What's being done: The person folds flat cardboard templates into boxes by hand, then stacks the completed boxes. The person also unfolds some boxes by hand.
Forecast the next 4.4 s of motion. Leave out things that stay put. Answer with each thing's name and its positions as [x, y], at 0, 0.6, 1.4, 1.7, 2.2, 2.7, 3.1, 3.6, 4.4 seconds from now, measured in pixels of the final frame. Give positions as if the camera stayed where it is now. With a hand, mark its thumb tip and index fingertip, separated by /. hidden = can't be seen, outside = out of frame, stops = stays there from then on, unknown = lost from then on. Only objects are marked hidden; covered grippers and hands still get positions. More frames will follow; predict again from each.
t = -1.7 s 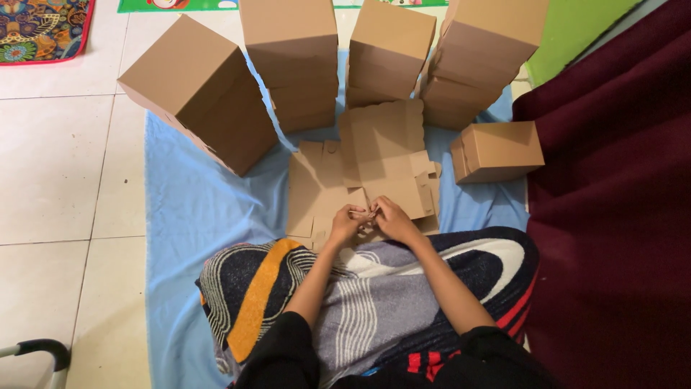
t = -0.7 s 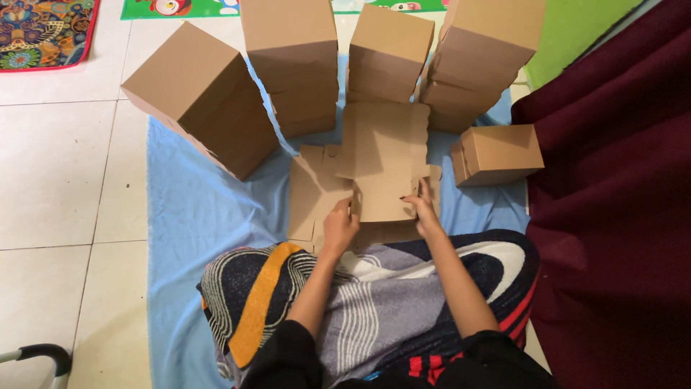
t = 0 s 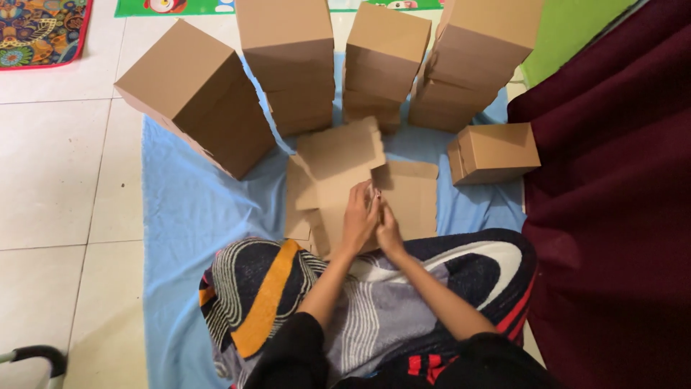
small brown cardboard box with scalloped lid: [341, 184] [330, 190] [360, 181] stops
left hand: [378, 199]/[371, 181] [350, 182]/[350, 171] [378, 201]/[379, 195] [376, 202]/[380, 198] stops
right hand: [378, 225]/[378, 196] [365, 233]/[359, 196] [392, 196]/[397, 199] [385, 200]/[385, 196] [390, 200]/[393, 200] stops

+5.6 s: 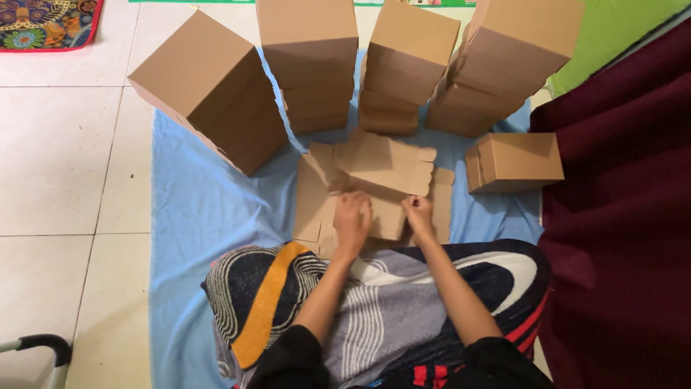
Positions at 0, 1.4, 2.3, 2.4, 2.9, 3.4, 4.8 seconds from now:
small brown cardboard box with scalloped lid: [380, 189] [421, 195] [425, 207] [424, 207] [404, 201] stops
left hand: [367, 205]/[369, 201] [374, 221]/[376, 211] [379, 220]/[385, 208] [380, 219]/[387, 208] [362, 214]/[362, 215] [360, 210]/[360, 216] [364, 210]/[364, 208]
right hand: [404, 202]/[410, 205] [376, 212]/[368, 195] [409, 193]/[417, 187] [411, 192]/[418, 186] [377, 211]/[377, 204] stops

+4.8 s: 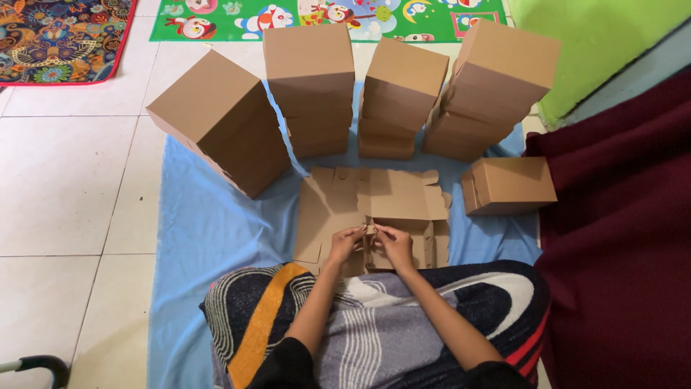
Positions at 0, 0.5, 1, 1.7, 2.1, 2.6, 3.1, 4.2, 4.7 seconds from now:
small brown cardboard box with scalloped lid: [401, 219] [402, 219] [398, 221] [401, 218] [401, 215] [387, 217] [358, 226] stops
left hand: [364, 231]/[364, 230] [366, 232]/[362, 229] [371, 229]/[366, 229] [368, 232]/[368, 223] [366, 232]/[369, 215] [361, 219]/[352, 202] [391, 235]/[382, 233] [381, 237]/[390, 227] [382, 236]/[391, 229]
right hand: [377, 233]/[376, 225] [375, 234]/[377, 224] [378, 238]/[374, 222] [424, 212]/[443, 194] [442, 211]/[466, 210] [431, 215]/[435, 205] [396, 228]/[390, 222] [401, 225]/[399, 222] [396, 230]/[397, 225]

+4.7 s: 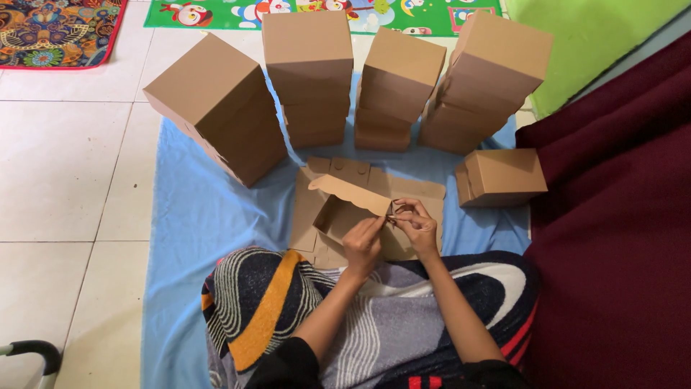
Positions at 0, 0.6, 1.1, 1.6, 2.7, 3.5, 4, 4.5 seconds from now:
small brown cardboard box with scalloped lid: [352, 214] [353, 213] [357, 215] [378, 216] [389, 218] [403, 221] stops
left hand: [377, 224]/[386, 217] [381, 221]/[386, 216] [392, 231]/[392, 218] [343, 212]/[325, 196] [352, 210]/[357, 203] [361, 223]/[372, 214] [371, 222]/[374, 221] [371, 225]/[371, 224]
right hand: [391, 219]/[392, 214] [393, 220]/[395, 217] [388, 221]/[404, 204] [425, 206]/[426, 188] [422, 206]/[434, 193] [386, 222]/[385, 222] [383, 223]/[382, 224] [381, 226]/[377, 226]

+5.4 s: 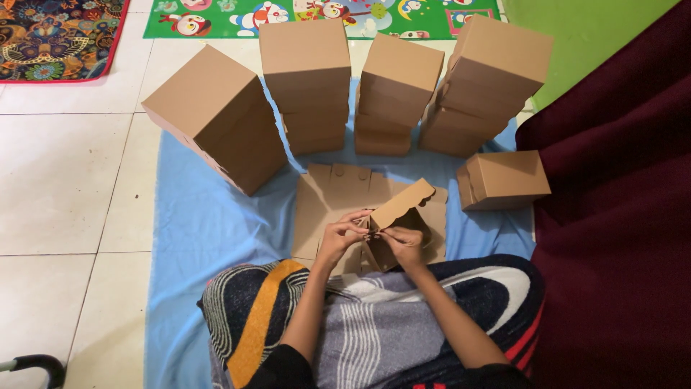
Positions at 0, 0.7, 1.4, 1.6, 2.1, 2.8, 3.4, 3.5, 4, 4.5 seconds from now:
small brown cardboard box with scalloped lid: [398, 226] [397, 224] [386, 220] [388, 226] [377, 223] [373, 221] [368, 217] stops
left hand: [370, 238]/[368, 231] [375, 236]/[362, 215] [366, 227]/[354, 199] [356, 228]/[353, 200] [340, 218]/[344, 194] [338, 227]/[346, 202] [341, 227]/[332, 213] [340, 227]/[331, 212] [335, 227]/[326, 214] [340, 227]/[331, 221]
right hand: [380, 233]/[378, 232] [380, 233]/[384, 222] [400, 219]/[403, 204] [415, 212]/[431, 191] [409, 214]/[410, 191] [413, 229]/[399, 203] [391, 230]/[395, 208] [391, 234]/[394, 208] [390, 228]/[405, 204] [393, 225]/[398, 224]

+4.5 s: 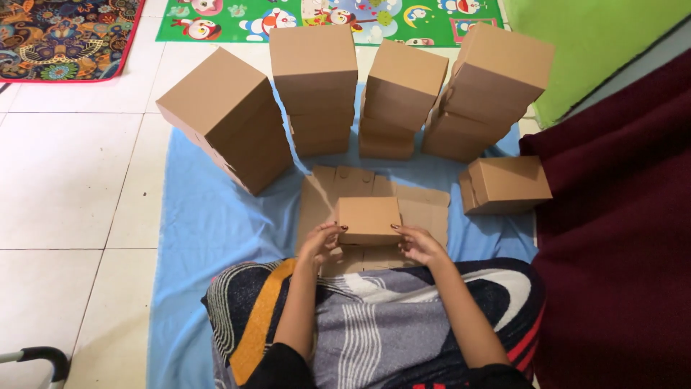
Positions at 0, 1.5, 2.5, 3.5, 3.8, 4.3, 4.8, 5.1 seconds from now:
left hand: [343, 229]/[334, 224] [348, 233]/[336, 227] [344, 227]/[334, 227] [345, 234]/[332, 225] [346, 235]/[333, 223] [355, 230]/[344, 222] [348, 212]/[332, 204] [346, 211]/[327, 197]
right hand: [395, 229]/[400, 228] [399, 225]/[406, 225] [395, 225]/[405, 226] [393, 225]/[401, 225] [392, 226]/[400, 224] [393, 217]/[400, 202] [385, 232]/[393, 199] [385, 230]/[394, 202]

